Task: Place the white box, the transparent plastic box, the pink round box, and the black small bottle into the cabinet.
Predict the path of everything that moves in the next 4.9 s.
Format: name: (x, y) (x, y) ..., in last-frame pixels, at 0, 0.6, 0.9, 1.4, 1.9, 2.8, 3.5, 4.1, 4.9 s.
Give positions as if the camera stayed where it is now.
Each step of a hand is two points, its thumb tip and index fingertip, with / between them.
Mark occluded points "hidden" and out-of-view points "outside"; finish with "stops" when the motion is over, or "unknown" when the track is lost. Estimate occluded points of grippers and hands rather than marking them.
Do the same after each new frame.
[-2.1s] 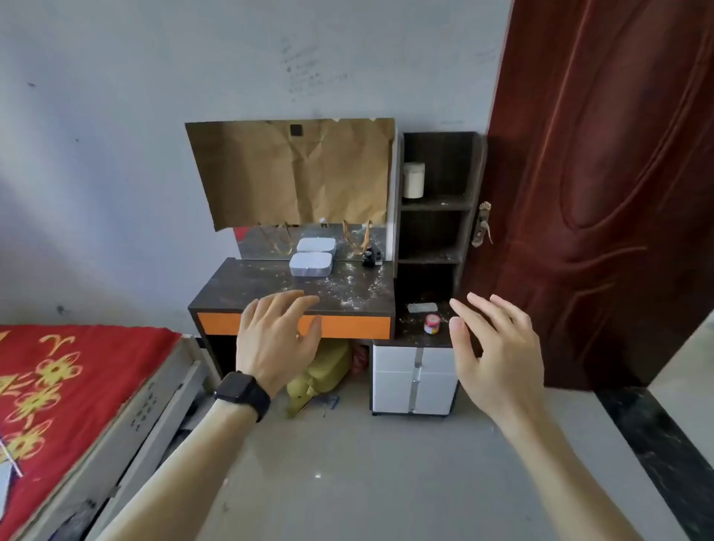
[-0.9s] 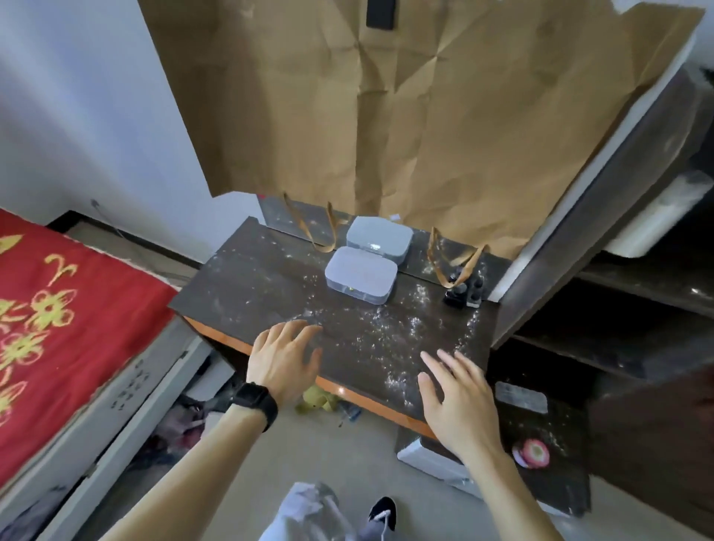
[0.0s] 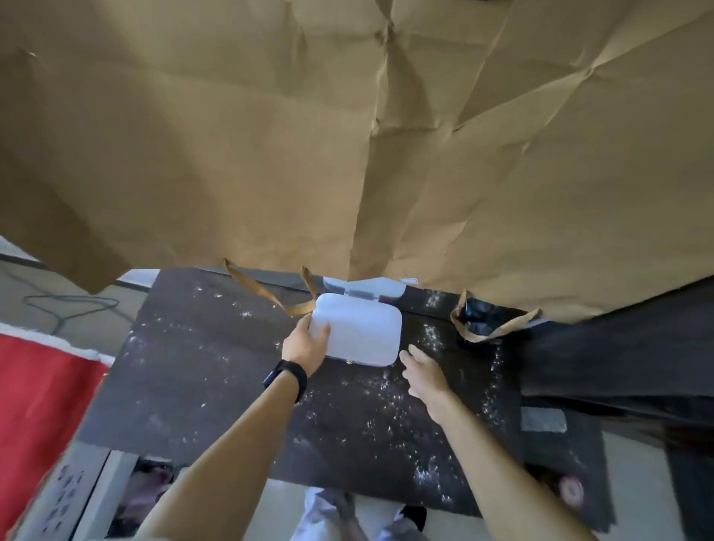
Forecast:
white box: (357, 329) (414, 376) (523, 452) (655, 478) (644, 394) (656, 389) stops
small transparent plastic box: (543, 419) (543, 419) (543, 419) (543, 419) (543, 419) (543, 419) (546, 422) (616, 454) (606, 389)
pink round box: (569, 490) (569, 490) (569, 490) (569, 490) (569, 490) (569, 490) (565, 490) (659, 522) (675, 405)
left hand: (327, 322)/(313, 314) (396, 379)/(378, 345) (525, 482)/(495, 422) (673, 462)/(703, 411) outside (650, 460)/(699, 418) (539, 435)/(538, 407) (618, 470)/(601, 459) (617, 422)/(601, 420)
right hand: (400, 350)/(407, 345) (443, 416)/(457, 393) (552, 484)/(552, 457) (696, 528)/(688, 497) (681, 421)/(677, 403) (674, 440)/(666, 424) (562, 507)/(568, 471) (649, 535)/(660, 498) (668, 421)/(685, 386)

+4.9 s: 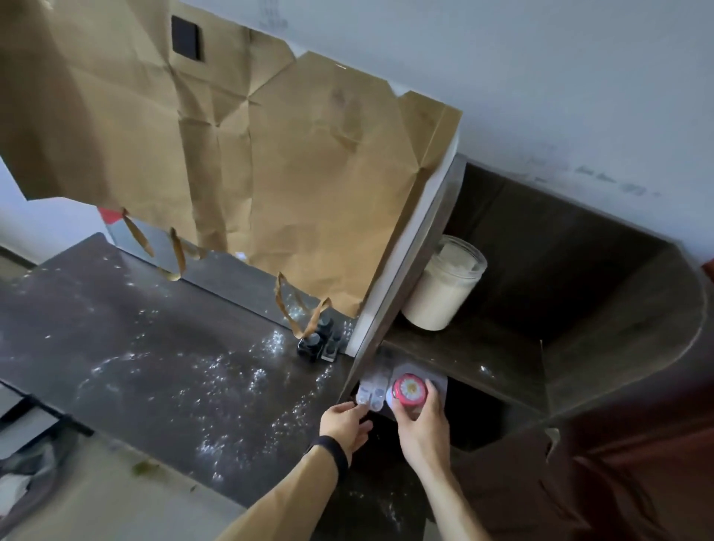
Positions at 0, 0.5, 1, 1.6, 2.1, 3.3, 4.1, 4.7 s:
small black bottle: (310, 347) (310, 347) (310, 347) (310, 347) (311, 341) (474, 438) (474, 435) hidden
small clear bottle with black cap: (330, 350) (330, 350) (330, 350) (330, 350) (330, 359) outside outside outside
left hand: (368, 405)/(363, 408) (366, 384)/(374, 392) (332, 415)/(331, 412) (290, 386)/(308, 358) (299, 350)/(316, 336) (471, 455)/(474, 420) (453, 489)/(469, 442) (466, 448)/(469, 402)
right hand: (393, 397)/(422, 380) (394, 383)/(421, 381) (387, 441)/(401, 421) (294, 396)/(314, 379) (317, 367)/(328, 359) outside outside outside

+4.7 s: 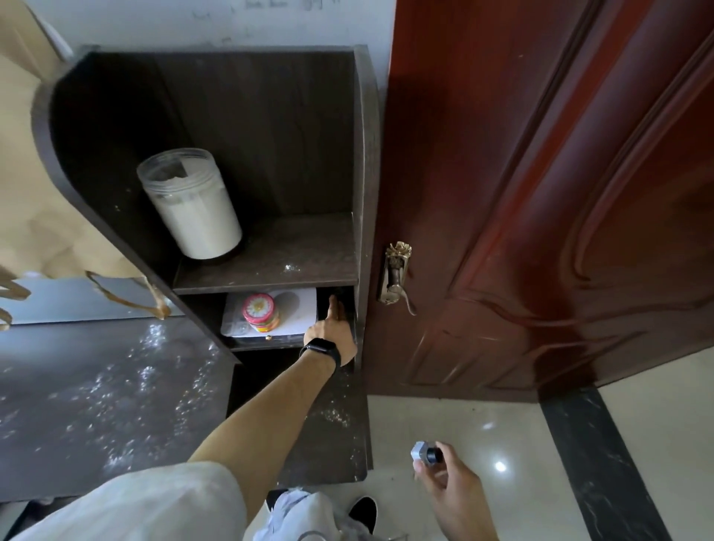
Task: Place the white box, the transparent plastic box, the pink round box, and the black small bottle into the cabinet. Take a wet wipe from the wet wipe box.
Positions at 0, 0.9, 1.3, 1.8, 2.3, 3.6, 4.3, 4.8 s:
small clear bottle with black cap: (426, 454) (331, 329) (326, 327) (328, 316) (306, 326) hidden hidden hidden
left hand: (345, 339)/(339, 298) (249, 329)/(229, 276) (254, 327)/(231, 275) (250, 332)/(233, 277) (257, 384)/(267, 331) unknown
right hand: (414, 466)/(424, 450) (342, 340)/(344, 309) (314, 359)/(329, 325) (318, 348)/(339, 317) (336, 387)/(342, 360) unknown

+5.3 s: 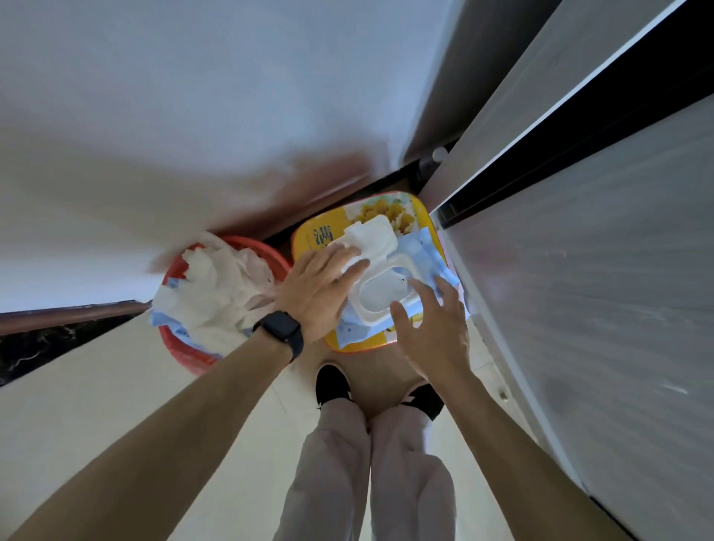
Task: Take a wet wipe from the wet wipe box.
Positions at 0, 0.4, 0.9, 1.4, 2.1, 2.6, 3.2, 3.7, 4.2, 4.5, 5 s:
white wet wipe: hidden hidden hidden hidden (413, 279) (502, 398) (463, 409) (433, 416) hidden hidden hidden
left hand: (342, 289)/(361, 256) (347, 261)/(355, 258) (347, 297)/(357, 267) (348, 296)/(357, 264) (349, 296)/(361, 267) (381, 334)/(387, 296) (376, 255)/(349, 224) (370, 357)/(396, 303) unknown
right hand: (395, 302)/(407, 280) (373, 292)/(375, 294) (384, 293)/(379, 292) (397, 290)/(390, 292) (437, 278)/(437, 285) (562, 378)/(557, 381) (491, 387)/(493, 394) (472, 387)/(475, 395) unknown

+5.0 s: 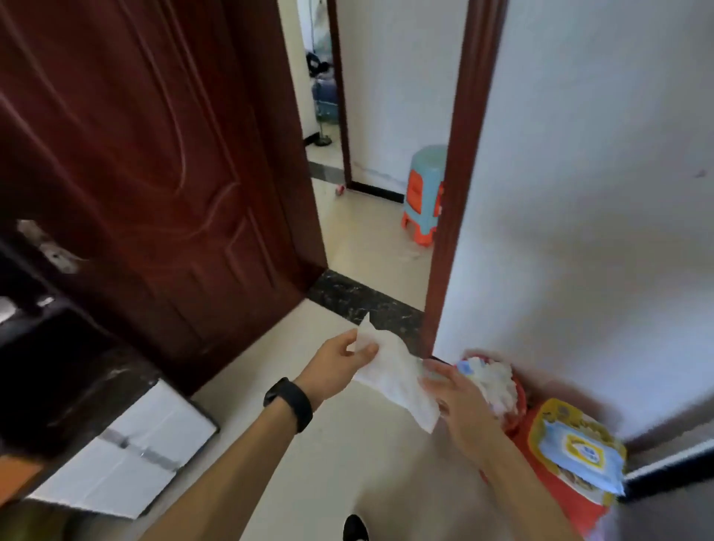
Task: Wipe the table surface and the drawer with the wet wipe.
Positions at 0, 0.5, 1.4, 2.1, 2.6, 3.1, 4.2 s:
white wet wipe: (395, 374) outside outside outside outside outside outside
left hand: (379, 342)/(379, 341) outside outside outside outside outside outside
right hand: (416, 380)/(419, 366) outside outside outside outside outside outside

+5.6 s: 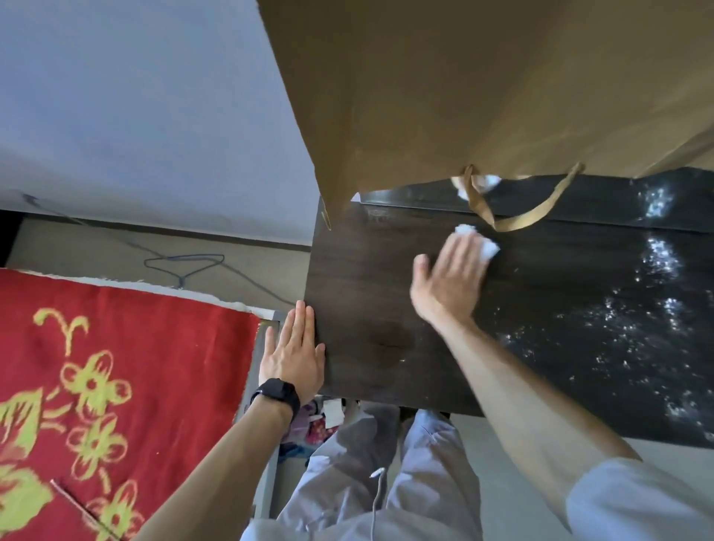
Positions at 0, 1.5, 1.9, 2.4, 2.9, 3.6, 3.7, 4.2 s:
white wet wipe: (475, 244) (315, 363) (577, 389) (440, 326) (490, 299) (526, 289) (521, 274) outside
left hand: (320, 338)/(306, 303) (293, 410)/(289, 362) (358, 401)/(354, 361) (386, 379)/(382, 344) (422, 341)/(416, 309) (461, 344)/(446, 314) (468, 347)/(453, 316) (557, 346)/(534, 312)
right hand: (423, 259)/(459, 242) (297, 409)/(303, 362) (527, 405)/(560, 379) (423, 361)/(429, 321) (459, 330)/(477, 295) (493, 322)/(512, 286) (497, 307)/(508, 269) (697, 274)/outside

